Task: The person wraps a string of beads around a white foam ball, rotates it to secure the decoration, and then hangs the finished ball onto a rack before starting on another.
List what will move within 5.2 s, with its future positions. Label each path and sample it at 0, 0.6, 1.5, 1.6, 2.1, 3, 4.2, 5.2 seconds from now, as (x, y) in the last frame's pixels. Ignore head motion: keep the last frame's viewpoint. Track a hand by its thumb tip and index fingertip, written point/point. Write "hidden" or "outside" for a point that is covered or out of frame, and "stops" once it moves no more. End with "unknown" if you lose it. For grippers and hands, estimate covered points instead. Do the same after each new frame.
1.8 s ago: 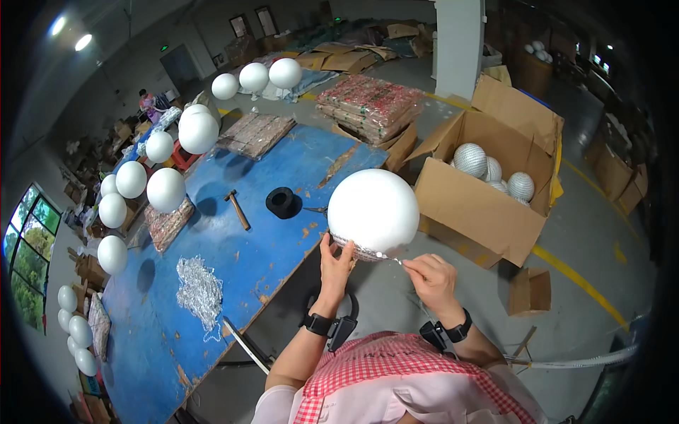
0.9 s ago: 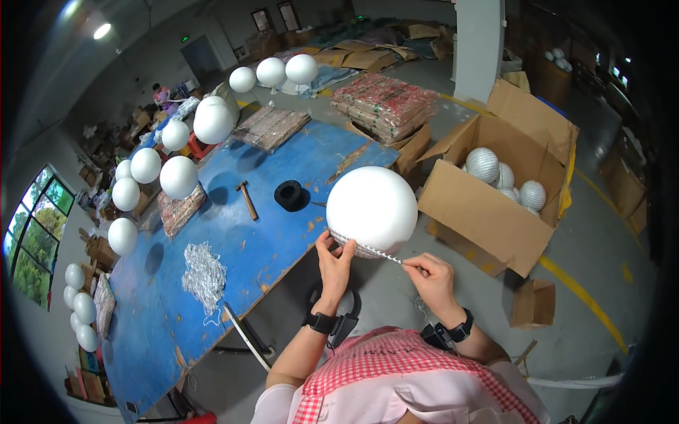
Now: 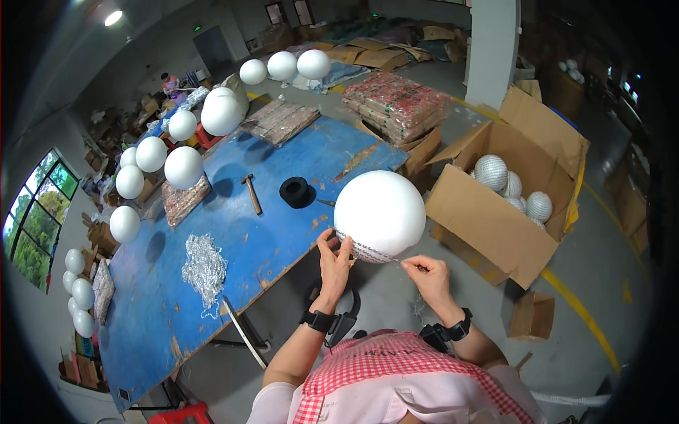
silver bead string: (390, 259) (393, 264) (397, 272) (397, 273) (399, 268) (392, 270) (383, 263) (390, 267)
left hand: (348, 238)/(332, 231) (361, 244)/(335, 227) (367, 246)/(337, 218) (365, 245)/(337, 220) (364, 243)/(338, 220) (365, 244)/(346, 224) (370, 248)/(344, 222) (374, 253)/(343, 222)
right hand: (405, 263)/(406, 264) (408, 270)/(415, 272) (410, 292)/(408, 290) (410, 292)/(409, 290) (418, 287)/(422, 280) (402, 281)/(401, 276) (393, 276)/(387, 263) (398, 280)/(399, 272)

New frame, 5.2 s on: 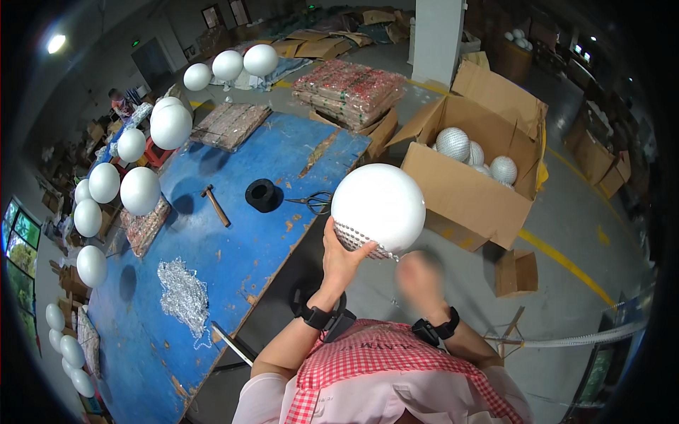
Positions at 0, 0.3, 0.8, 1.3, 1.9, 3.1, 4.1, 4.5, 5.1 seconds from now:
silver bead string: (392, 255) (403, 270) (414, 283) (439, 278) (468, 280) (450, 271) (404, 304) (441, 307) (433, 303)
left hand: (372, 246)/(331, 219) (369, 245)/(333, 220) (368, 244)/(333, 219) (366, 243)/(333, 220) (364, 244)/(333, 219) (366, 264)/(350, 228) (412, 313)/(407, 316) (412, 307)/(410, 306) (431, 317)/(435, 294)
right hand: (402, 267)/(402, 259) (436, 297)/(437, 295) (470, 318)/(469, 319) (524, 307)/(521, 307) (529, 313)/(527, 310) (458, 307)/(459, 306) (480, 279)/(476, 287) (505, 275)/(503, 277) (447, 306)/(446, 302)

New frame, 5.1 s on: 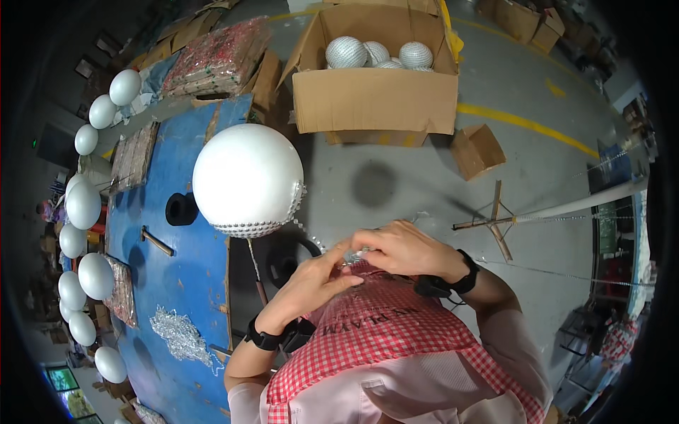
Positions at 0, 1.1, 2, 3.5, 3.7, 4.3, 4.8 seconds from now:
silver bead string: (350, 257) (335, 253) (334, 256) (335, 254) (337, 249) (307, 210) (331, 208)
left hand: (356, 274)/(351, 243) (329, 276)/(332, 276) (339, 266)/(338, 267) (336, 270)/(338, 259) (331, 273)/(333, 254) (278, 236)/(211, 218) (273, 225)/(206, 215)
right hand: (370, 254)/(367, 249) (405, 205)/(399, 210) (349, 260)/(354, 253) (393, 219)/(395, 216) (367, 225)/(366, 219) (311, 223)/(312, 215) (395, 197)/(394, 214)

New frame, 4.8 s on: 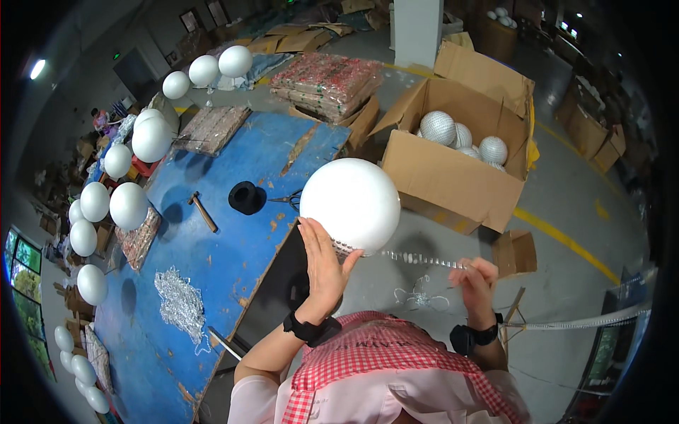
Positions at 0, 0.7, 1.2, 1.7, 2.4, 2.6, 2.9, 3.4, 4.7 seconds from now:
silver bead string: (416, 259) (378, 281) (366, 266) (377, 258) (379, 257) (380, 259) (375, 261) (375, 259) (374, 267)
left hand: (357, 253)/(312, 219) (345, 248)/(310, 210) (344, 249)/(313, 212) (340, 243)/(302, 211) (346, 247)/(310, 214) (346, 248)/(309, 214) (343, 247)/(308, 217) stops
right hand: (465, 267)/(459, 280) (399, 302)/(391, 298) (374, 279)/(372, 283) (390, 272)/(385, 275) (395, 268)/(393, 275) (400, 272)/(392, 277) (401, 272)/(398, 270) (395, 270)/(395, 266) (397, 286)/(390, 286)

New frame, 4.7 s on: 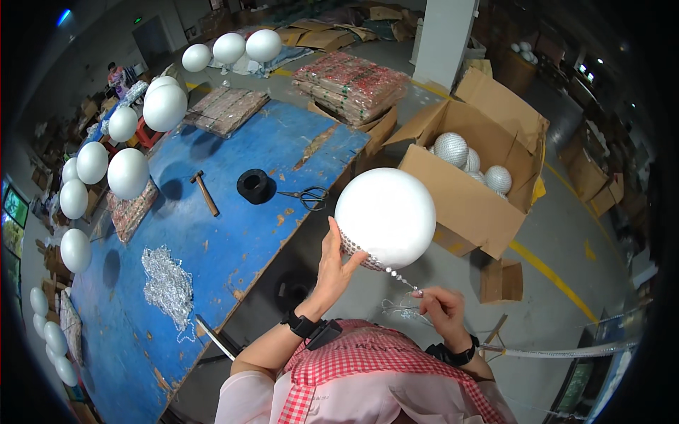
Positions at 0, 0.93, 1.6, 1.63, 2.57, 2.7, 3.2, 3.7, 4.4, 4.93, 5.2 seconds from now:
silver bead string: (400, 279) (387, 291) (401, 279) (401, 280) (397, 276) (401, 279) (400, 283) (410, 276) (398, 283) (394, 275) (401, 275)
left hand: (365, 254)/(329, 219) (365, 252)/(336, 223) (359, 248)/(336, 223) (359, 248)/(335, 223) (357, 252)/(331, 219) (360, 253)/(330, 219) (368, 256)/(331, 220) (369, 258)/(329, 220) (366, 255)/(328, 220) (341, 239)/(321, 216) (349, 247)/(327, 218)
right hand: (422, 299)/(415, 298) (406, 316)/(405, 317) (417, 295)/(417, 296) (417, 296)/(417, 297) (417, 294)/(408, 296) (411, 301)/(404, 305) (430, 306)/(425, 292) (428, 294)/(423, 294) (414, 305)/(415, 303) (413, 285)/(408, 288) (421, 293)/(411, 298)

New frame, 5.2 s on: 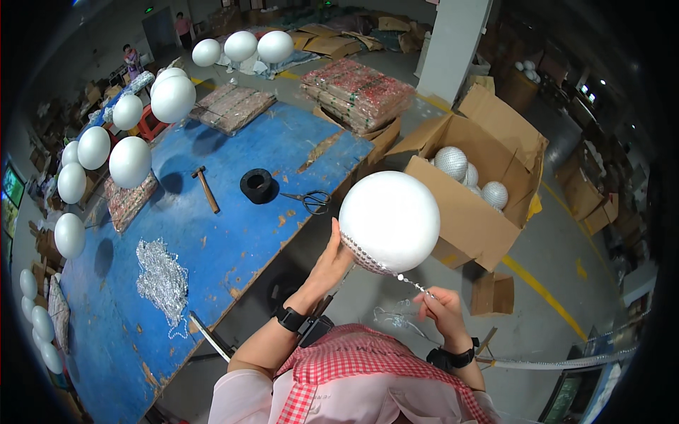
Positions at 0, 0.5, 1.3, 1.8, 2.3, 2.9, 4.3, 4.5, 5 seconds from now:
left hand: (357, 250)/(335, 221) (359, 248)/(329, 221) (373, 259)/(338, 217) (372, 258)/(341, 218) (371, 257)/(336, 218) (365, 250)/(333, 216) (375, 257)/(326, 222) (374, 257)/(326, 220) (357, 245)/(329, 219)
right hand: (424, 298)/(414, 302) (431, 297)/(425, 291) (415, 302)/(410, 303) (413, 297)/(409, 301) (422, 304)/(419, 296) (418, 290)/(419, 284) (416, 296)/(411, 300) (425, 291)/(421, 290) (420, 279)/(419, 280)

